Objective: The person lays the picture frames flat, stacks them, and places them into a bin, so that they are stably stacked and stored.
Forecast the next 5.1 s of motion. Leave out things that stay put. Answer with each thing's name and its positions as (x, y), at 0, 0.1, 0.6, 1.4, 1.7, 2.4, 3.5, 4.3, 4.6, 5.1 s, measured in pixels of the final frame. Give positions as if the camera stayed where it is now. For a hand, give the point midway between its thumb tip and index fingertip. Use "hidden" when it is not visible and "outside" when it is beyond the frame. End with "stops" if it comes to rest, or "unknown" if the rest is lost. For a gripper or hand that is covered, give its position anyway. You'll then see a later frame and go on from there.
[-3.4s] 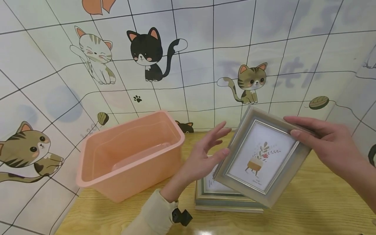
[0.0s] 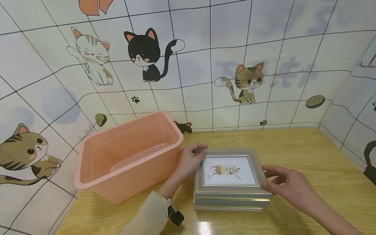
pink plastic bin: (130, 155) (130, 155) (130, 155) (130, 155) (133, 156) (142, 151) (167, 139) (193, 134) (203, 132) (211, 131)
left hand: (209, 150) (209, 150) (210, 146) (129, 145) (104, 155) (111, 150) (139, 135) (167, 126) (177, 124) (186, 122)
right hand: (264, 176) (265, 177) (265, 157) (189, 131) (166, 133) (172, 130) unknown

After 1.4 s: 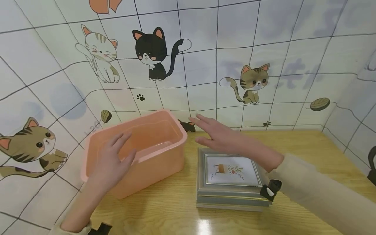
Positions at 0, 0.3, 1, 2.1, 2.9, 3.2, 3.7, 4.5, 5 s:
pink plastic bin: (136, 152) (138, 152) (146, 148) (171, 137) (197, 132) (207, 131) (216, 130) (220, 128) (220, 128)
left hand: (135, 141) (110, 151) (116, 146) (144, 132) (172, 124) (181, 122) (190, 120) (196, 157) (200, 162)
right hand: (194, 129) (170, 131) (177, 128) unknown

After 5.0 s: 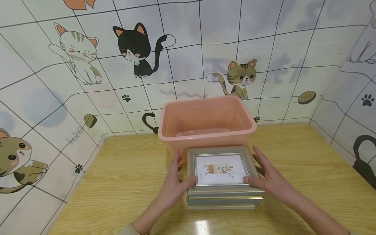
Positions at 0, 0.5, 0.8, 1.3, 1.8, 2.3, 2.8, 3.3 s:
right hand: (251, 161) (250, 162) (249, 162) (250, 163) (253, 167) (255, 167) (262, 165) (266, 157)

